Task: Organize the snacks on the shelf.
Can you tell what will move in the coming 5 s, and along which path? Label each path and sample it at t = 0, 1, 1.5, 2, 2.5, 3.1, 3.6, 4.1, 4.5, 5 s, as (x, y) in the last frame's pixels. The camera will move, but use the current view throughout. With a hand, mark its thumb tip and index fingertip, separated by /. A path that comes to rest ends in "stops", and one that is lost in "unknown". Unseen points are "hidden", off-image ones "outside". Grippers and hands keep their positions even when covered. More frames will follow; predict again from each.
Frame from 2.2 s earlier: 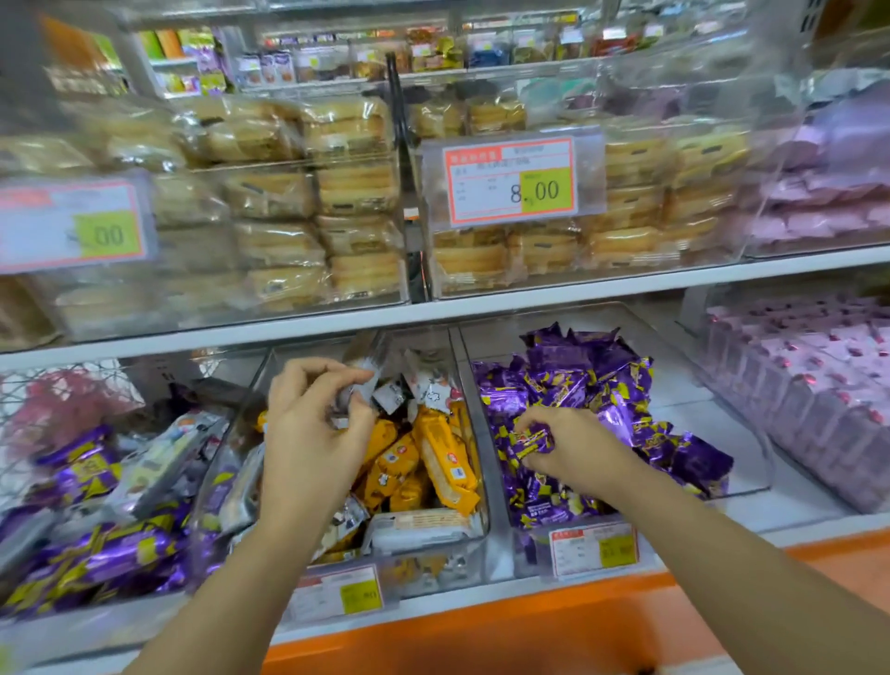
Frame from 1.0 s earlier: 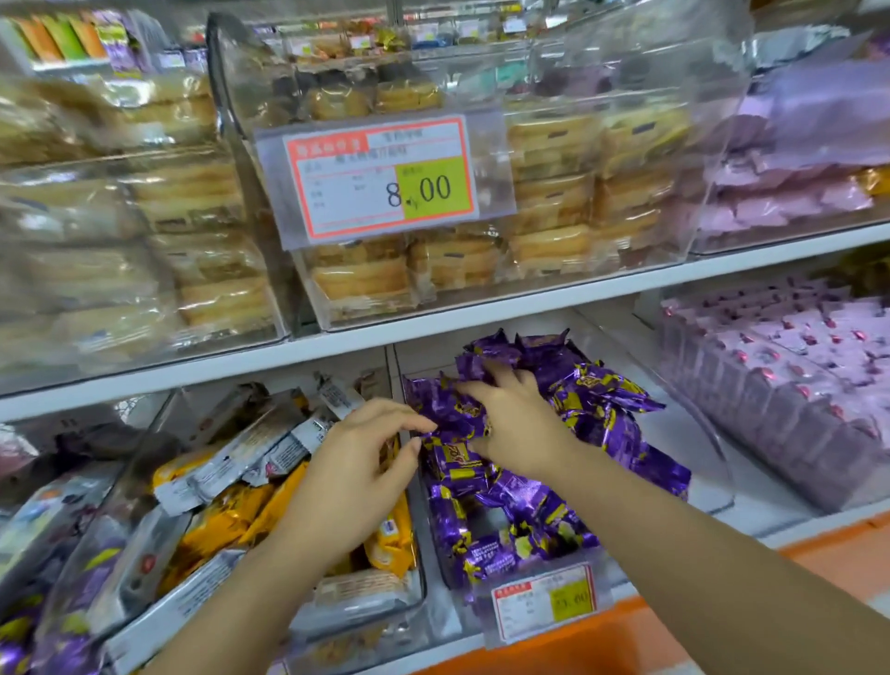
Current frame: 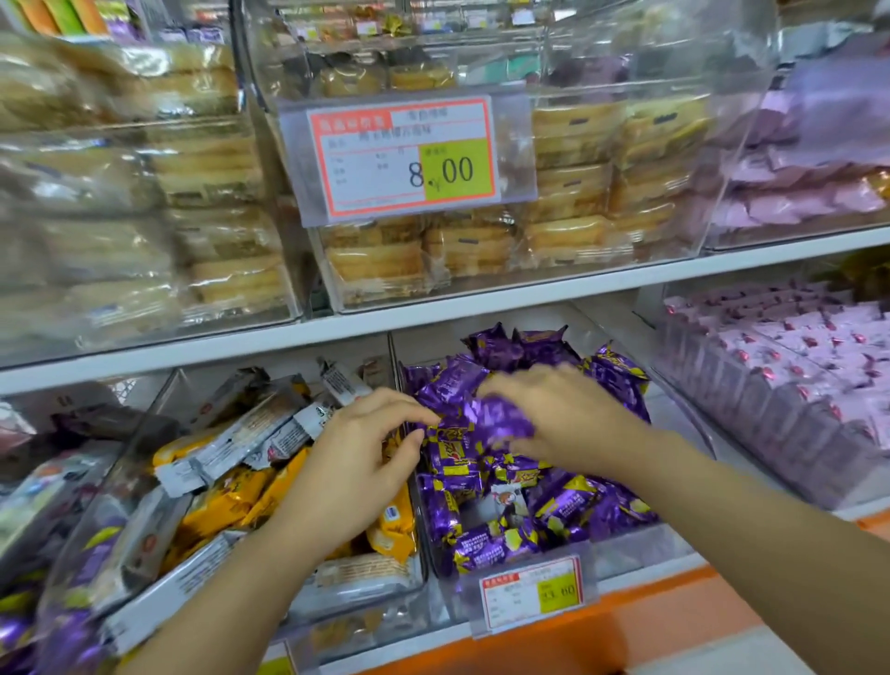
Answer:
small white snack packet: (509, 501) (507, 506) (424, 418) (256, 508) hidden hidden hidden hidden hidden hidden
white printed snack bar: (44, 504) (44, 504) (44, 504) (44, 504) (44, 504) (44, 504) (44, 504) (44, 504) (44, 504) (11, 514)
left hand: (422, 428)/(444, 421) (419, 431)/(438, 424) (350, 463)/(375, 456) (141, 558)/(174, 527) (37, 578)/(77, 554) outside outside outside outside outside
right hand: (497, 429)/(476, 380) (523, 478)/(485, 499) (470, 413)/(457, 418) (312, 503)/(296, 478) (144, 552)/(132, 484) outside outside outside (29, 556)/outside (7, 515)/outside

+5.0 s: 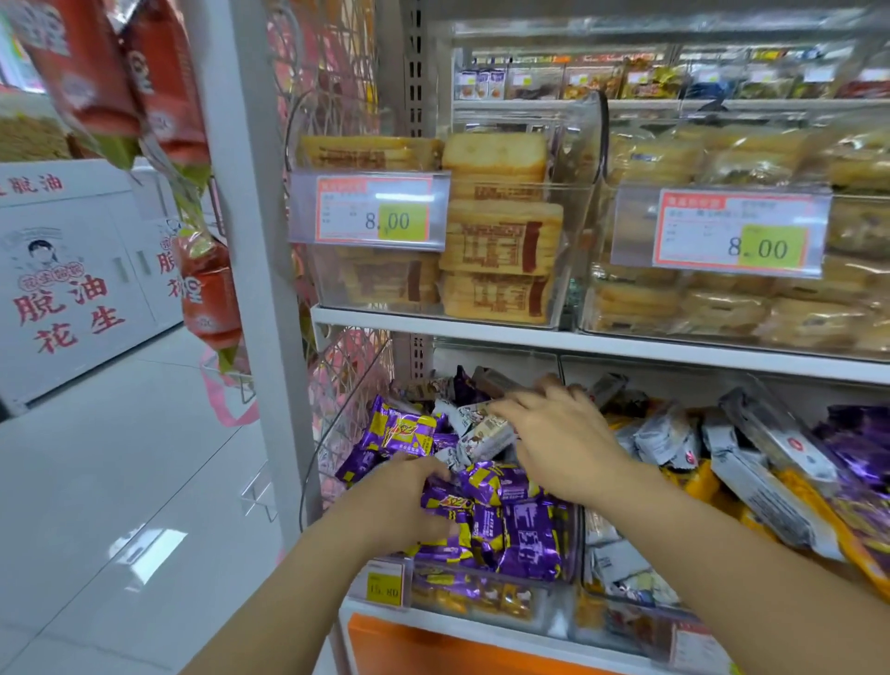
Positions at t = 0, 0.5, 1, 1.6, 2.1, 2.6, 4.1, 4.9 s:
white printed snack bar: (488, 434) (578, 419) hidden hidden hidden hidden hidden hidden
white and green snack bar: hidden hidden (481, 410) (442, 417) (525, 399) (667, 430) (620, 456) (620, 456)
silver-white snack packets: hidden (530, 443) (529, 441) (503, 460) (622, 420) (721, 469) hidden hidden
left hand: (458, 523)/(451, 469) (464, 472)/(494, 394) (474, 458)/(501, 414) (431, 459)/(432, 422) (515, 470)/(523, 428) (667, 538)/(659, 485) (422, 501)/(425, 438) (415, 492)/(430, 441)
right hand: (510, 436)/(481, 392) (575, 429)/(578, 391) (528, 443)/(515, 396) (512, 458)/(496, 430) (635, 451)/(644, 407) (698, 485)/(721, 398) (428, 523)/(422, 448) (457, 487)/(448, 466)

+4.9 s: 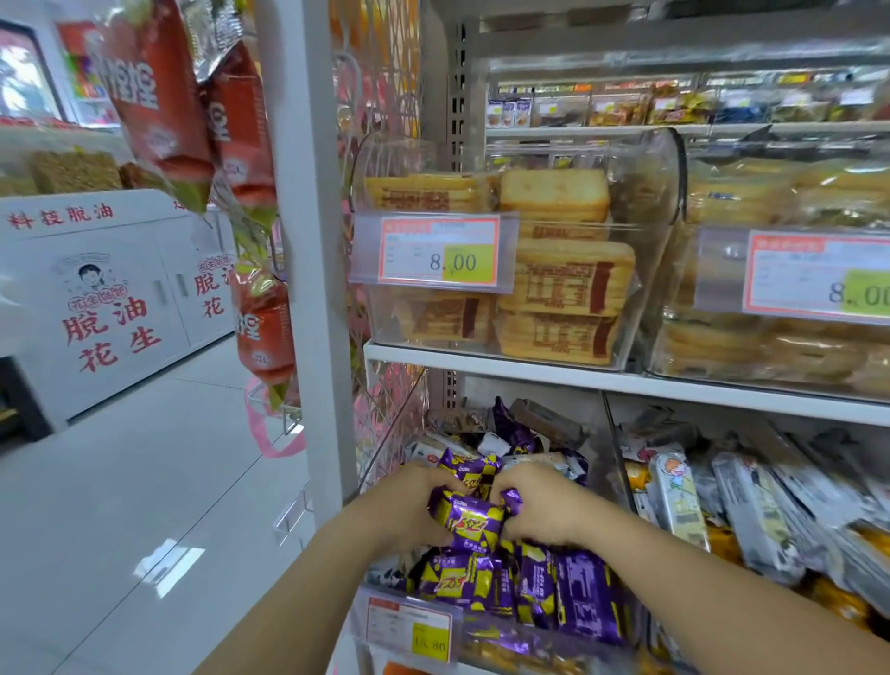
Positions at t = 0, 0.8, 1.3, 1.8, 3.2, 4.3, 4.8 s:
bunch of purple and yellow candies: (473, 509) (729, 548) outside outside hidden hidden hidden
bunch of purple and yellow candies: hidden hidden (580, 608) (580, 608) (512, 571) (740, 594) outside
left hand: (457, 534)/(471, 479) (675, 591)/(689, 513) outside outside (498, 580)/(492, 534) (685, 591)/(645, 487) (857, 564)/outside
right hand: (500, 529)/(489, 505) (721, 589)/(716, 532) outside outside (546, 597)/(512, 542) (698, 659)/(663, 524) (876, 618)/outside

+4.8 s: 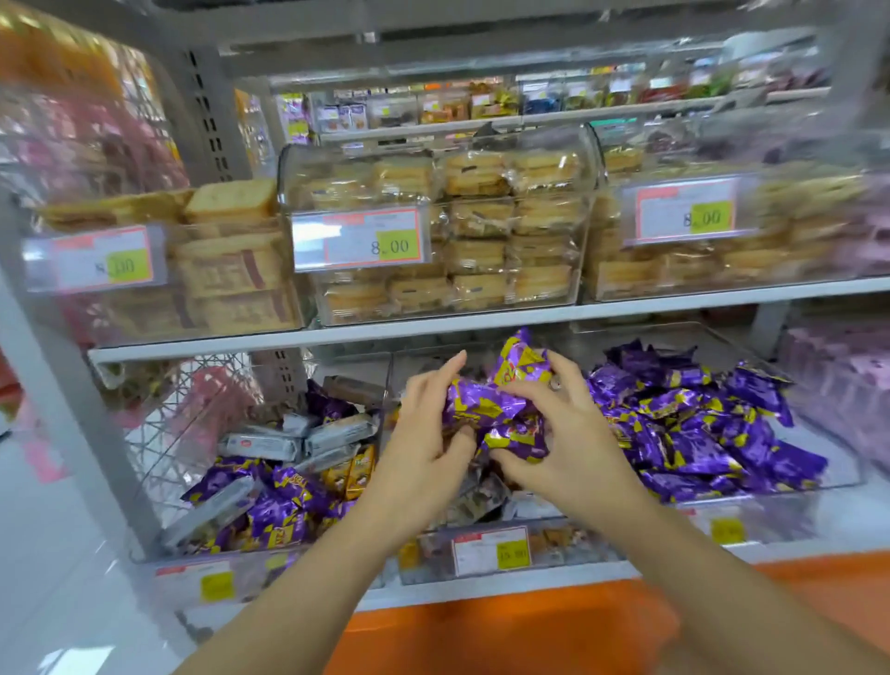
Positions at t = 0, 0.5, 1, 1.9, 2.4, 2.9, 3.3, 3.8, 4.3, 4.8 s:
bunch of purple and yellow candies: (503, 401) (682, 411) (681, 439) hidden hidden hidden hidden hidden hidden hidden
handful of purple and yellow candies: (285, 504) (285, 504) (285, 504) (297, 518) (319, 473) (363, 418) (432, 412) (528, 408) (697, 376) (668, 405)
purple candy packet: hidden (360, 523) (360, 523) (360, 523) (360, 523) (360, 523) (370, 506) (372, 404) (647, 373) (629, 375)
long white snack bar: (211, 512) (211, 512) (211, 512) (243, 500) (269, 509) (302, 510) (309, 508) (320, 504) (332, 501) (332, 501)
left hand: (470, 422)/(474, 354) (638, 417)/(645, 381) (440, 438)/(459, 423) (241, 508)/(261, 470) (261, 512)/(278, 463) (304, 489)/(314, 459) (380, 529)/(392, 481) (388, 407)/(365, 363) (645, 383)/(636, 354) (638, 415)/(626, 380)
right hand: (490, 453)/(490, 389) (713, 436)/(681, 391) (492, 435)/(474, 417) (293, 550)/(277, 489) (320, 489)/(292, 474) (368, 438)/(342, 420) (440, 433)/(419, 410) (533, 426)/(528, 404) (668, 391)/(690, 359) (649, 410)/(657, 358)

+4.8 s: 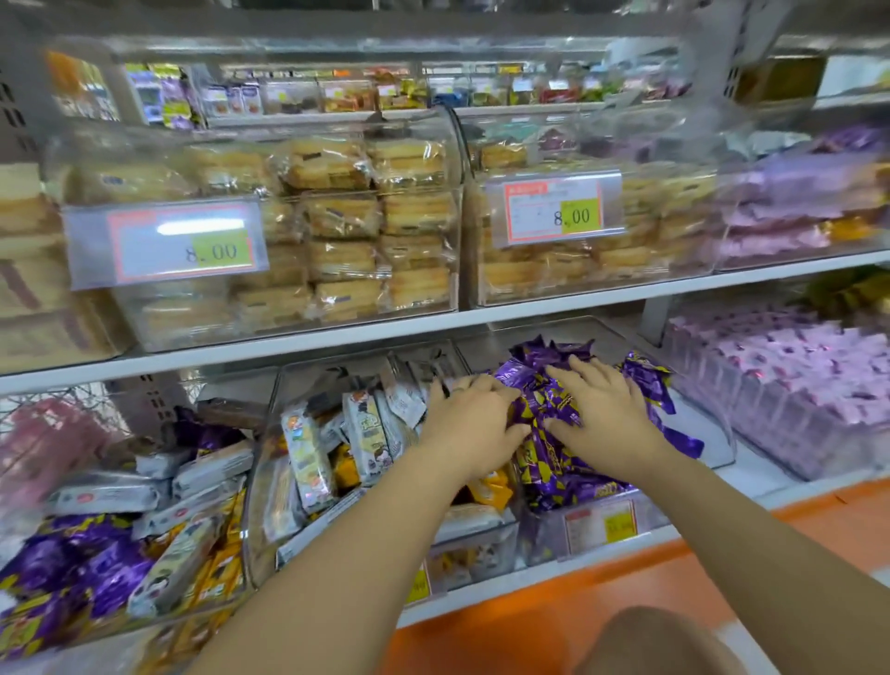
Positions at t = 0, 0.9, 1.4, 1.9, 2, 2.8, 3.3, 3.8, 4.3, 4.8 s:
bunch of purple candies: (72, 573) (93, 567) (53, 593) (135, 567) (140, 568) (114, 480) (529, 411) (573, 399) (563, 407) (501, 433)
bunch of white snack bars: hidden hidden hidden (192, 484) (192, 484) (192, 484) (192, 484) (192, 484) (192, 484) (174, 488)
left hand: (528, 420)/(518, 383) outside/(20, 535) outside (70, 636)/(114, 531) (79, 635)/(117, 529) (160, 516)/(87, 435) (518, 449)/(522, 374) (562, 423)/(563, 380) (558, 418)/(547, 377) (195, 482)/(214, 450)
right hand: (540, 413)/(546, 357) (74, 613)/(58, 531) (61, 621)/(28, 540) (124, 615)/(117, 557) (129, 617)/(126, 556) (152, 507)/(110, 471) (541, 436)/(541, 400) (593, 411)/(588, 383) (578, 406)/(562, 386) (235, 459)/(222, 451)

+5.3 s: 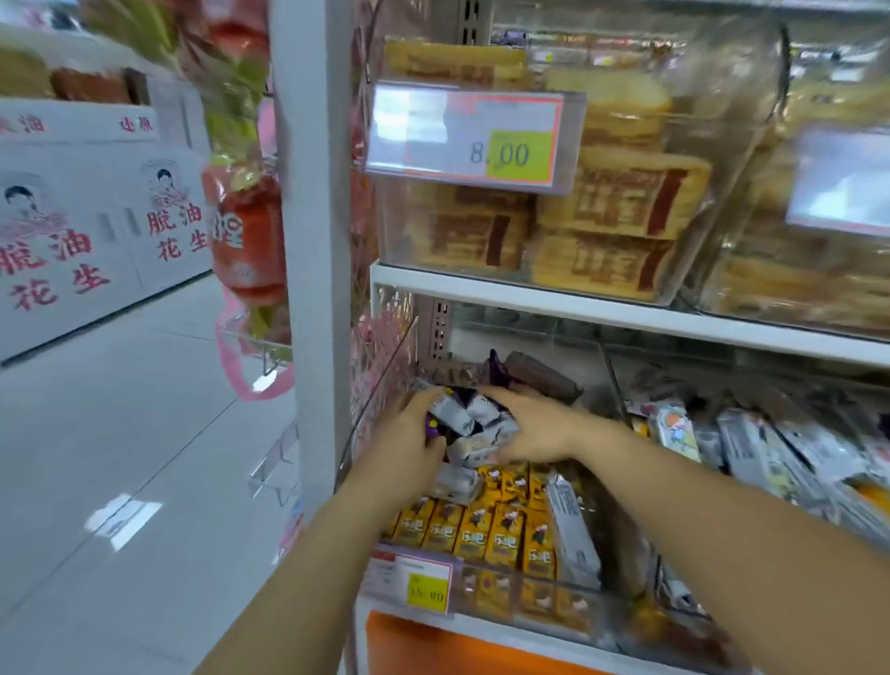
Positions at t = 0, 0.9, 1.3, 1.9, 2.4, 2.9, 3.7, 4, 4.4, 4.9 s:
bunch of white snack bars: (470, 425) (505, 519) stops
small bunch of purple candies: hidden (514, 443) (480, 438) (483, 419) (670, 479) outside outside hidden hidden hidden
left hand: (438, 429)/(442, 378) (450, 451)/(455, 462) (436, 440)/(439, 416) (442, 439)/(448, 398) (598, 445)/(646, 428) outside (785, 465)/(843, 463) (557, 420)/(577, 407) (506, 392)/(500, 357) (476, 458)/(472, 431)
right hand: (487, 452)/(473, 375) (496, 477)/(481, 424) (513, 463)/(501, 418) (507, 433)/(488, 374) (632, 511)/(638, 422) outside outside/(875, 440) (669, 413)/(642, 391) (603, 408)/(585, 396) (596, 405)/(578, 386)

